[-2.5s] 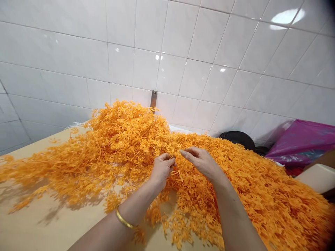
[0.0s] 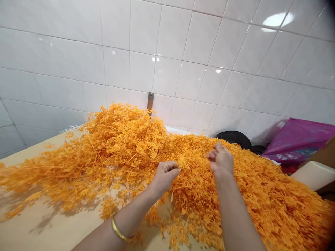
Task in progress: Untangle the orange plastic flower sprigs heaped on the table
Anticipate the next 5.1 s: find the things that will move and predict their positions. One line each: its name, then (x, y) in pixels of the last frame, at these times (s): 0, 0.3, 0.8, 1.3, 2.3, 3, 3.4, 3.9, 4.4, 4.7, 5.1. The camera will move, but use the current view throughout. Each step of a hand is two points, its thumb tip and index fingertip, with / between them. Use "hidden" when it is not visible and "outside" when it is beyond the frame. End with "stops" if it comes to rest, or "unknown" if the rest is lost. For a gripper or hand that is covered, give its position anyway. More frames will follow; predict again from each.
orange plastic flower sprig: (179, 174) (181, 168) (181, 172) (173, 170) (174, 172) (174, 173) (175, 175) (149, 144) (168, 154) (170, 157) (156, 156)
left hand: (182, 170)/(177, 177) (182, 168)/(178, 175) (180, 173)/(177, 178) (177, 166)/(172, 169) (178, 160)/(177, 168) (180, 166)/(175, 174) (181, 165)/(179, 174) (146, 127)/(153, 133) (167, 142)/(166, 139) (175, 161)/(175, 158) (161, 141)/(158, 144)
right hand: (212, 141)/(214, 150) (195, 152)/(194, 147) (184, 161)/(191, 167) (204, 143)/(206, 150) (183, 151)/(186, 159) (183, 157)/(181, 148) (191, 147)/(193, 154) (185, 154)/(184, 154) (171, 156)/(173, 159) (172, 154)/(173, 157) (156, 170)/(157, 154)

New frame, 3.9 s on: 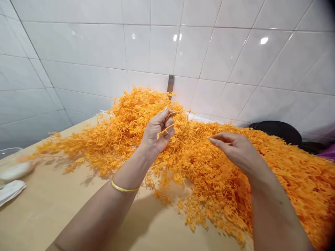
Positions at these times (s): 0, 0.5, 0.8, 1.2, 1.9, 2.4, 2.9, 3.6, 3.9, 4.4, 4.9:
orange plastic flower sprig: (171, 125) (190, 139) (193, 141) (176, 139) (162, 122) (184, 129) (245, 116) (259, 107) hidden hidden hidden
orange plastic flower sprig: hidden hidden hidden hidden hidden hidden hidden hidden hidden (159, 223) (151, 186)
left hand: (168, 106)/(175, 114) (191, 124)/(189, 121) (198, 145)/(198, 142) (183, 123)/(180, 126) (167, 107)/(164, 113) (184, 115)/(188, 117) (194, 128)/(194, 133) (258, 124)/(254, 117) unknown
right hand: (209, 141)/(208, 141) (193, 141)/(194, 144) (194, 138)/(195, 142) (177, 153)/(177, 138) (188, 144)/(184, 144) (198, 137)/(198, 144) (258, 119)/(254, 124) unknown

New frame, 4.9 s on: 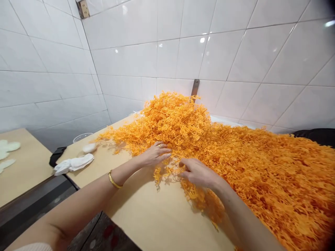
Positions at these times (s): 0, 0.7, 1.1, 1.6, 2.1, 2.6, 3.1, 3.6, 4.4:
orange plastic flower sprig: (175, 173) (210, 143) (197, 147) (204, 150) (211, 147) (206, 145) (211, 147) (208, 149) (210, 150)
right hand: (183, 173)/(183, 172) (228, 132)/(224, 137) (219, 156)/(210, 151) (216, 141)/(213, 138) (219, 135)/(224, 137) (219, 133)/(216, 134) (221, 134)/(222, 140) (212, 138)/(212, 142) (214, 133)/(216, 142)

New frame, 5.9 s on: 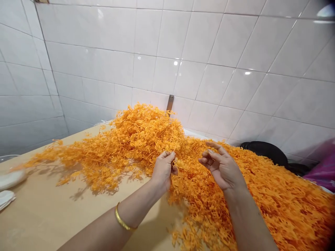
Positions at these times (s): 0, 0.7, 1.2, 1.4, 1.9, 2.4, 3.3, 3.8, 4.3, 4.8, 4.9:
orange plastic flower sprig: (176, 178) (176, 169) (180, 174) (183, 174) (177, 183) (177, 184) (178, 183) (175, 182) (176, 185) (172, 188) (171, 187)
left hand: (179, 152)/(173, 158) (168, 144)/(166, 145) (183, 155)/(177, 155) (183, 159)/(178, 156) (182, 160)/(179, 157) (183, 162)/(180, 161) (186, 162)/(181, 163) (184, 158)/(179, 160) (187, 161)/(180, 164) (182, 157)/(174, 161) (179, 155)/(172, 158)
right hand: (207, 150)/(208, 145) (185, 156)/(187, 165) (185, 155)/(186, 159) (190, 154)/(190, 158) (184, 159)/(189, 165) (184, 172)/(182, 165) (189, 159)/(187, 165) (189, 164)/(188, 156) (188, 157)/(190, 164) (213, 150)/(214, 151) (201, 153)/(199, 153)

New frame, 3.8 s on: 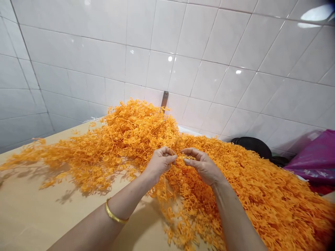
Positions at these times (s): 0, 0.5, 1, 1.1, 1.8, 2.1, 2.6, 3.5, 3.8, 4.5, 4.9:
orange plastic flower sprig: (170, 178) (171, 181) (168, 184) (167, 183) (166, 183) (160, 187) (169, 192) (172, 197) (173, 198) (171, 198) (171, 201)
left hand: (179, 155)/(174, 156) (182, 158)/(176, 161) (177, 154)/(170, 158) (174, 152)/(167, 155) (171, 148)/(172, 154) (170, 150)/(169, 155) (183, 164)/(180, 171) (175, 172)/(180, 175) (185, 168)/(180, 177) (186, 165)/(184, 171) (188, 165)/(186, 174)
right hand: (185, 160)/(183, 153) (183, 153)/(185, 160) (208, 146)/(208, 147) (196, 149)/(194, 149) (179, 158)/(184, 169) (214, 148)/(216, 160) (186, 162)/(187, 167) (198, 147)/(197, 154) (182, 158)/(183, 165) (195, 153)/(191, 154) (186, 154)/(190, 161)

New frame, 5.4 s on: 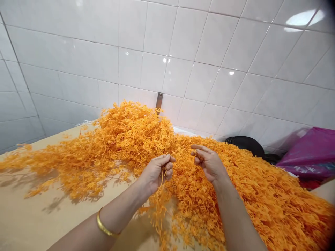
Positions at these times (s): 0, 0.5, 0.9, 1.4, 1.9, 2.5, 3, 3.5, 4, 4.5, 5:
orange plastic flower sprig: (160, 195) (167, 195) (164, 199) (162, 205) (162, 203) (160, 207) (143, 200) (140, 200) (135, 200) (132, 200) (169, 175)
left hand: (171, 156)/(173, 160) (175, 159)/(171, 157) (180, 165)/(174, 173) (184, 167)/(179, 174) (176, 164)/(173, 168) (179, 160)/(174, 168) (162, 137)/(161, 146) (145, 120)/(143, 130) unknown
right hand: (196, 148)/(193, 147) (181, 153)/(183, 160) (178, 151)/(183, 162) (205, 144)/(207, 152) (175, 160)/(174, 161) (180, 148)/(183, 161) (211, 173)/(214, 161) outside/(192, 223) (170, 224)/(175, 194) (133, 184)/(132, 183) (184, 146)/(176, 151)

